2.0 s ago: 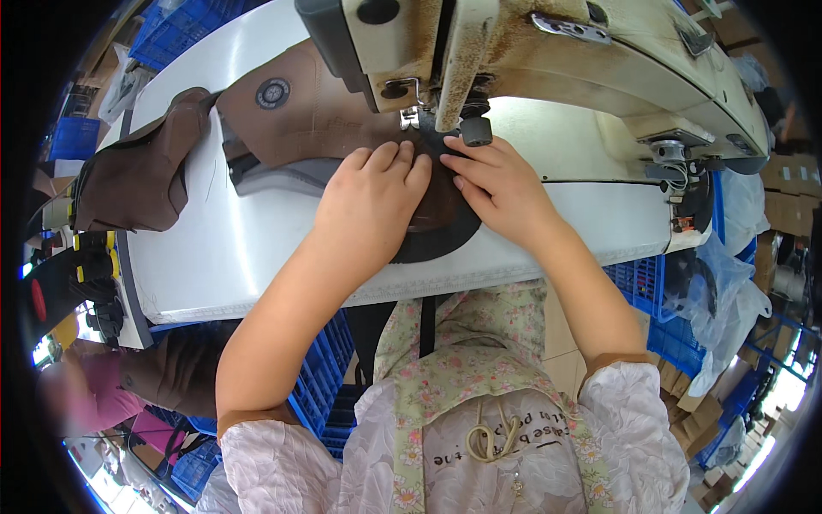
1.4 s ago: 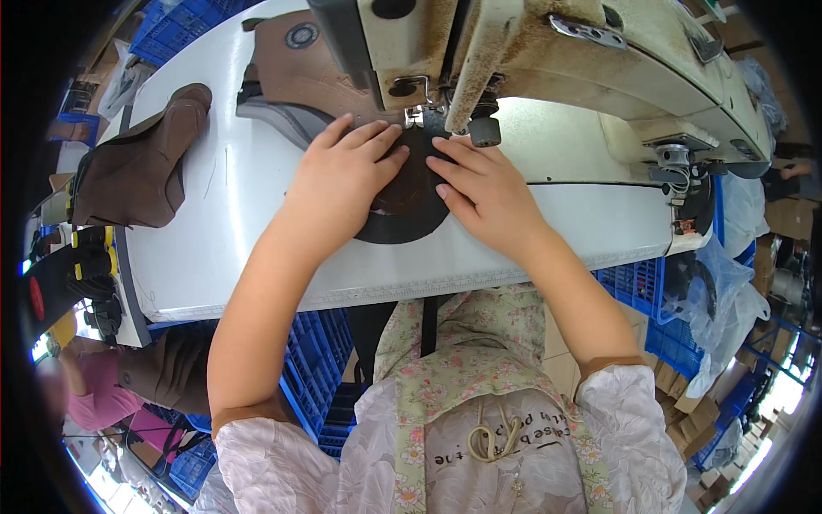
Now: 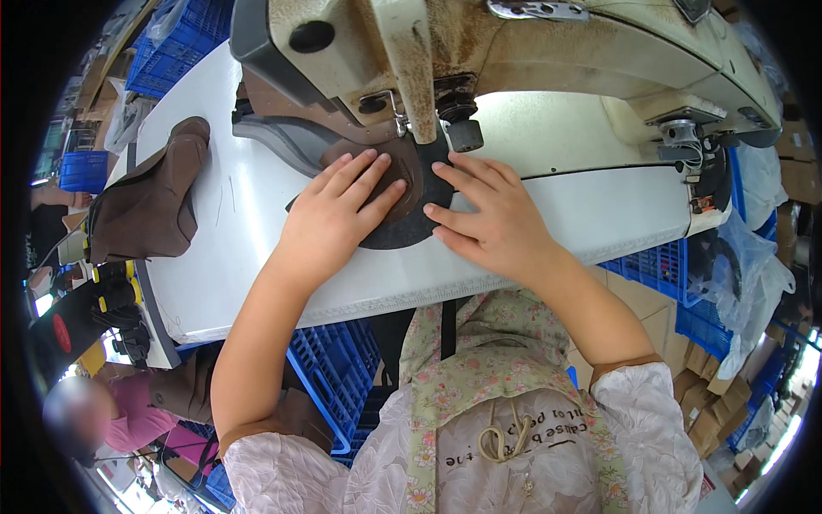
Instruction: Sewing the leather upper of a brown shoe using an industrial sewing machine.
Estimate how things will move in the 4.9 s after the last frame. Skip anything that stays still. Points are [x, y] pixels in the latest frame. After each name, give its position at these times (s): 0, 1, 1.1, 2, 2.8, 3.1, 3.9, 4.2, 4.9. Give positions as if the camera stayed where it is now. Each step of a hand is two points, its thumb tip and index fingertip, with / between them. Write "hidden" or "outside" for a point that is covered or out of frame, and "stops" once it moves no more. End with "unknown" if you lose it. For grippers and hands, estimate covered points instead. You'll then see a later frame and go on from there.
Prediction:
brown leather shoe upper with black trim: [340, 139] [339, 133] [335, 131] [318, 117] [314, 115] [313, 118] [291, 128] [300, 119] [310, 119]
left hand: [359, 213]/[398, 181] [351, 203]/[391, 171] [348, 200]/[389, 167] [348, 170]/[394, 133] [349, 161]/[377, 131] [337, 166]/[371, 145] [359, 164]/[383, 137] [373, 163]/[386, 138] [392, 155]/[392, 143]
right hand: [446, 233]/[435, 214] [440, 223]/[427, 205] [438, 219]/[423, 203] [436, 193]/[426, 171] [433, 183]/[425, 160] [431, 183]/[423, 162] [435, 162]/[432, 137] [444, 154]/[434, 132] [455, 152]/[443, 124]

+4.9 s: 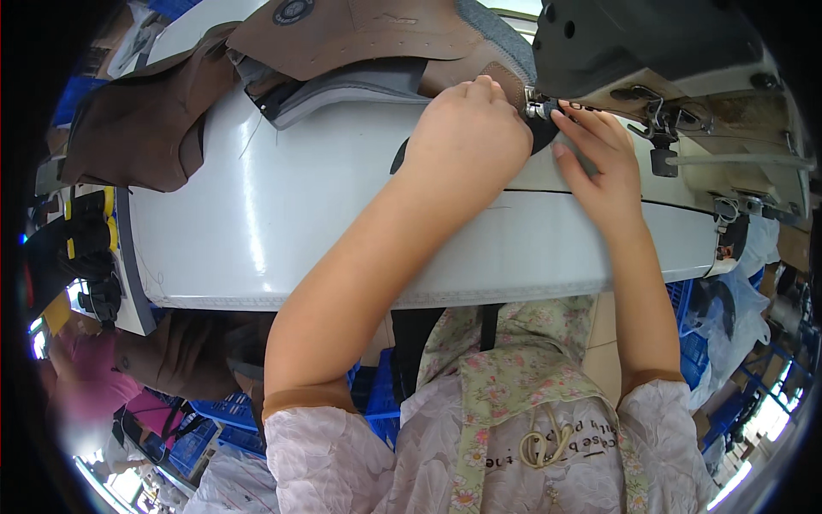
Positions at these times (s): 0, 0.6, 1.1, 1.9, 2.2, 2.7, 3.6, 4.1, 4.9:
brown leather shoe upper with black trim: [405, 58] [426, 69] [419, 88] [392, 133] [319, 83] [339, 102] [340, 115] [342, 118] [359, 131]
left hand: [499, 129]/[500, 116] [373, 122]/[395, 68] [353, 112]/[377, 76] [414, 87]/[446, 63] [385, 136]/[450, 99] [393, 174]/[453, 113] [406, 185]/[459, 122] [412, 192]/[464, 128] [433, 188]/[470, 123]
right hand: [558, 148]/[555, 116] [526, 171]/[527, 142] [528, 169]/[529, 150] [519, 175]/[525, 150] [521, 171]/[528, 148] [528, 161]/[536, 157] [547, 156]/[543, 148] [550, 154]/[544, 145] [560, 138]/[556, 126]

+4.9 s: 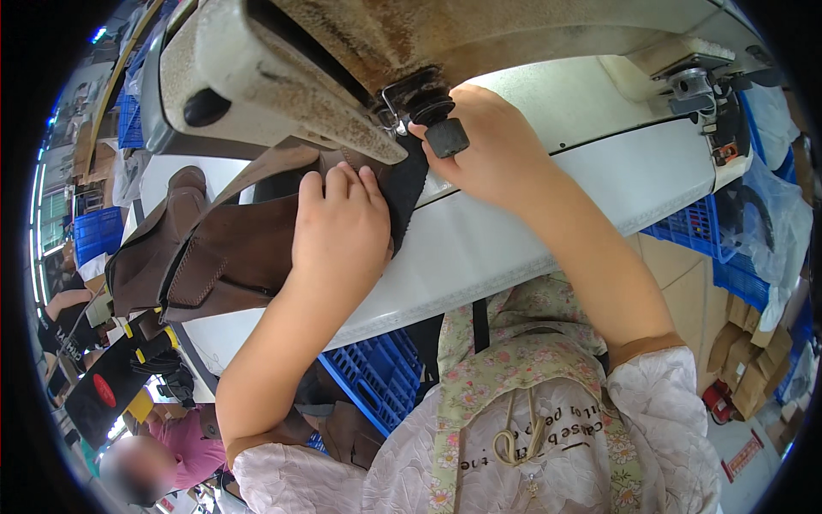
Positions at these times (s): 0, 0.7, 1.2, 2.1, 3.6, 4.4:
brown leather shoe upper with black trim: [272, 231] [291, 243] [305, 231] [304, 229] [326, 243] [331, 238]
left hand: [363, 234]/[362, 170] [384, 220]/[366, 167] [380, 296]/[363, 214] [356, 300]/[367, 223] [390, 276]/[386, 233] [400, 254]/[394, 208]
right hand: [433, 141]/[426, 132] [428, 151]/[429, 140] [418, 204]/[412, 174] [416, 212]/[411, 178] [437, 193]/[424, 163] [446, 188]/[433, 164]

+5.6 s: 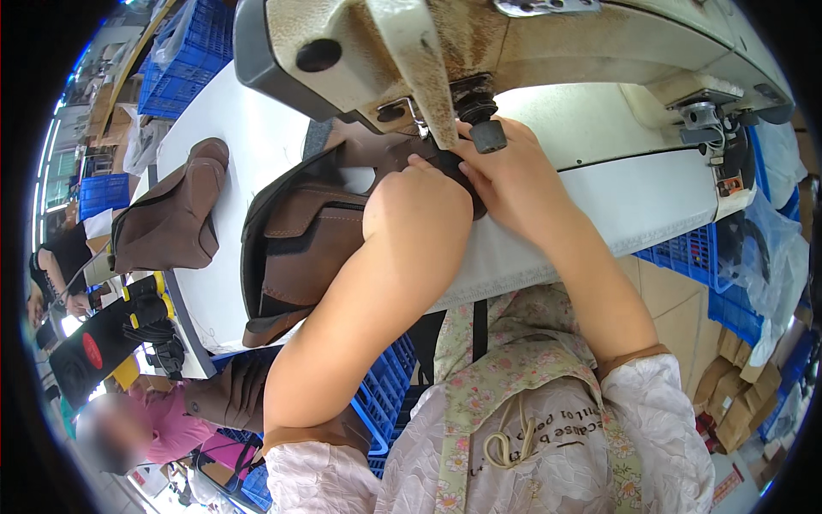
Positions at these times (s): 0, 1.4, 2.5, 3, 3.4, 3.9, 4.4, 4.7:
brown leather shoe upper with black trim: [347, 206] [369, 209] [356, 199] [387, 185] [423, 165] [440, 165] [425, 170] [421, 169]
left hand: [430, 214]/[421, 183] [458, 222]/[448, 190] [457, 198]/[444, 170] [478, 190]/[462, 166] [490, 197]/[477, 171] unknown
right hand: [472, 166]/[461, 152] [496, 149]/[469, 151] [490, 134]/[476, 133] [496, 113]/[467, 116] [516, 116]/[480, 114] [517, 115]/[477, 113] stops

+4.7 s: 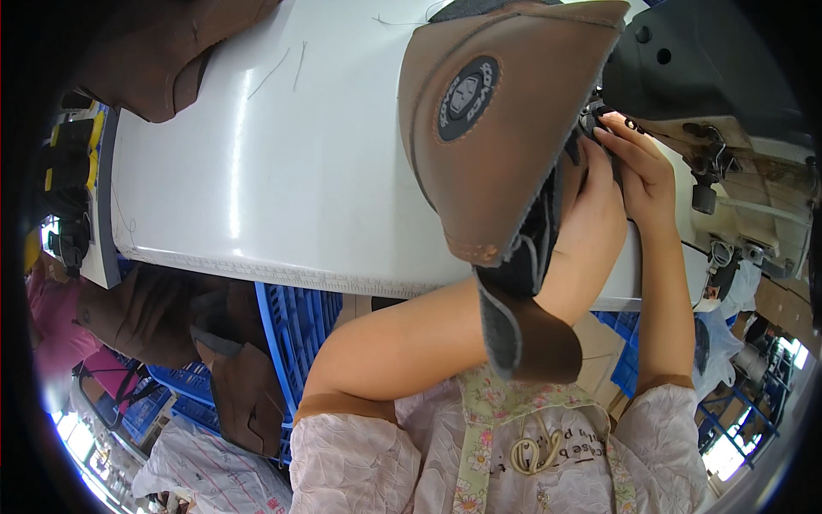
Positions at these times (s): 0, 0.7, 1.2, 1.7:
brown leather shoe upper with black trim: [503, 141] [487, 139] [455, 130] [439, 75]
right hand: [625, 153]/[600, 127] [619, 147]/[589, 130] [592, 153]/[585, 146] [600, 152]/[574, 136]

